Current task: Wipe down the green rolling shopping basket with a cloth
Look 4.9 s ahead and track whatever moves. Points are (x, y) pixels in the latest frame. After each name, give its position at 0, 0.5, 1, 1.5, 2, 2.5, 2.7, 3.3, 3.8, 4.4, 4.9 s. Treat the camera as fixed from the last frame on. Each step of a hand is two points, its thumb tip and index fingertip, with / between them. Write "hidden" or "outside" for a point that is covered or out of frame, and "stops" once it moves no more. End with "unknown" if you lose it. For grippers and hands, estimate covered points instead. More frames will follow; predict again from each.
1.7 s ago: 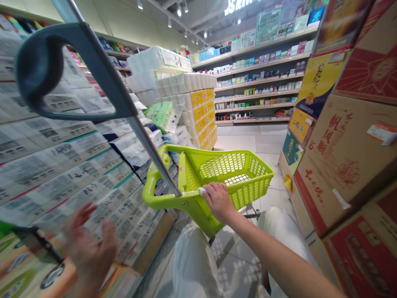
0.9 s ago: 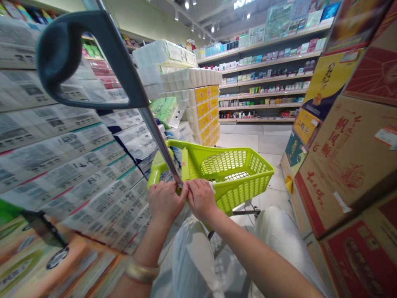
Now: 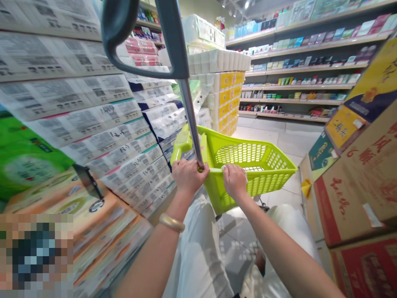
green rolling shopping basket: (234, 170) (235, 169) (239, 172) (235, 171) (232, 168) (228, 170) (229, 172) (232, 187) (239, 198) (247, 201) (249, 202)
small white cloth: (226, 169) (231, 171) (225, 174) (214, 177) (216, 181) (222, 179) (228, 184) (233, 199) (219, 203) (238, 205) (238, 206)
left hand: (206, 165)/(201, 170) (206, 165)/(201, 171) (206, 168)/(201, 173) (199, 170)/(194, 176) (192, 172)/(187, 180) (191, 171)/(186, 178) (191, 172)/(187, 179) (190, 188)/(185, 193) (189, 196)/(183, 202) (198, 196)/(191, 202) (197, 198)/(191, 203)
right hand: (224, 167)/(222, 170) (230, 170)/(227, 172) (225, 175)/(221, 173) (213, 179)/(208, 175) (217, 186)/(211, 178) (223, 183)/(217, 176) (208, 185)/(201, 175) (210, 199)/(202, 188) (221, 211)/(212, 196) (240, 211)/(233, 199) (241, 213)/(233, 201)

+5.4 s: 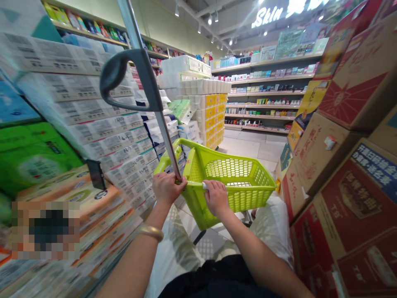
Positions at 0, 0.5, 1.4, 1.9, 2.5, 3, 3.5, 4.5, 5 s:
green rolling shopping basket: (218, 180) (217, 184) (218, 185) (216, 185) (213, 185) (212, 186) (212, 187) (208, 188) (207, 188)
small white cloth: (206, 186) (221, 192) (207, 187) (203, 187) (223, 190) (221, 193) (209, 192) (208, 193) (226, 195)
left hand: (183, 177)/(179, 183) (184, 179)/(180, 183) (182, 179)/(179, 183) (182, 180)/(179, 184) (177, 177)/(173, 176) (197, 195)/(197, 187) (197, 197)/(196, 191) (194, 194)/(195, 192) (193, 195)/(194, 193)
right hand: (207, 191)/(203, 183) (204, 190)/(199, 184) (205, 192)/(201, 185) (203, 191)/(199, 185) (226, 193)/(221, 186) (223, 196)/(218, 189) (211, 197)/(205, 188) (210, 197)/(204, 190) (228, 199)/(222, 190)

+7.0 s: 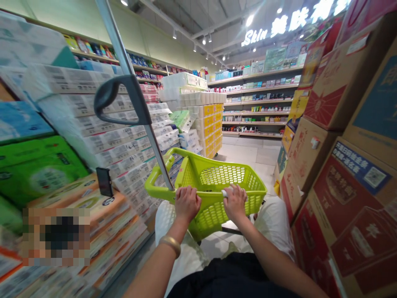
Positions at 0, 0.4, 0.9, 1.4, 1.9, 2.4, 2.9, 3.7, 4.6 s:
small white cloth: (225, 194) (206, 194) (204, 193) (219, 195) (218, 195) (210, 194) (210, 194) (223, 189) (224, 194)
right hand: (226, 197)/(223, 189) (209, 198)/(204, 192) (207, 198)/(203, 193) (221, 198)/(217, 192) (222, 199)/(216, 191) (213, 199)/(207, 192) (213, 198)/(207, 192) (223, 191)/(221, 186) (225, 197)/(221, 192)

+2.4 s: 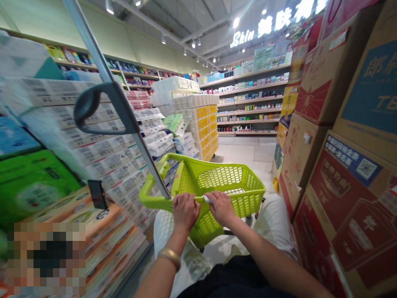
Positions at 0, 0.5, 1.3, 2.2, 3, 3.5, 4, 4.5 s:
small white cloth: (207, 199) (208, 198) (221, 192) (222, 197) (209, 196) (226, 195) (204, 196) (245, 197)
right hand: (211, 203)/(205, 196) (211, 202)/(205, 196) (221, 194)/(218, 189) (223, 200)/(219, 195) (211, 198)/(209, 196) (228, 197)/(224, 194) (206, 199)/(203, 195) (224, 195)/(223, 195)

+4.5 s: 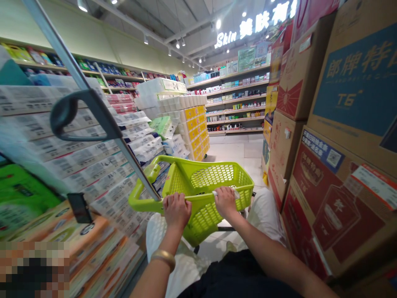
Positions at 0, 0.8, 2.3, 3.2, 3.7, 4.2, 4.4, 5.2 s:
small white cloth: (236, 194) (226, 191) (194, 201) (210, 206) (194, 201) (212, 206) (197, 201) (200, 204)
left hand: (185, 200)/(185, 199) (178, 196)/(176, 187) (186, 212)/(185, 195) (189, 213)/(186, 195) stops
right hand: (216, 195)/(214, 194) (228, 193)/(226, 190) (198, 206)/(195, 201) (214, 209)/(209, 203) (198, 207)/(195, 202) (215, 210)/(210, 203) (201, 207)/(197, 200) (206, 207)/(201, 200)

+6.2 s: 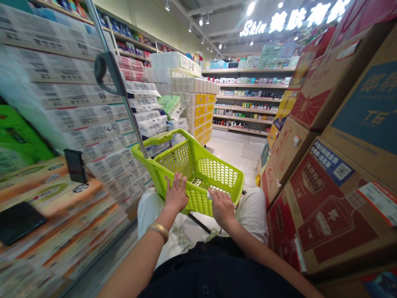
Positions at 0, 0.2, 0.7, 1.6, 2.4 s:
small white cloth: (210, 195) (198, 188) (209, 195) (198, 188) (200, 189)
right hand: (214, 198)/(209, 190) (202, 193)/(199, 186) (214, 198)/(208, 190) (203, 193)/(198, 184) (205, 193)/(200, 185)

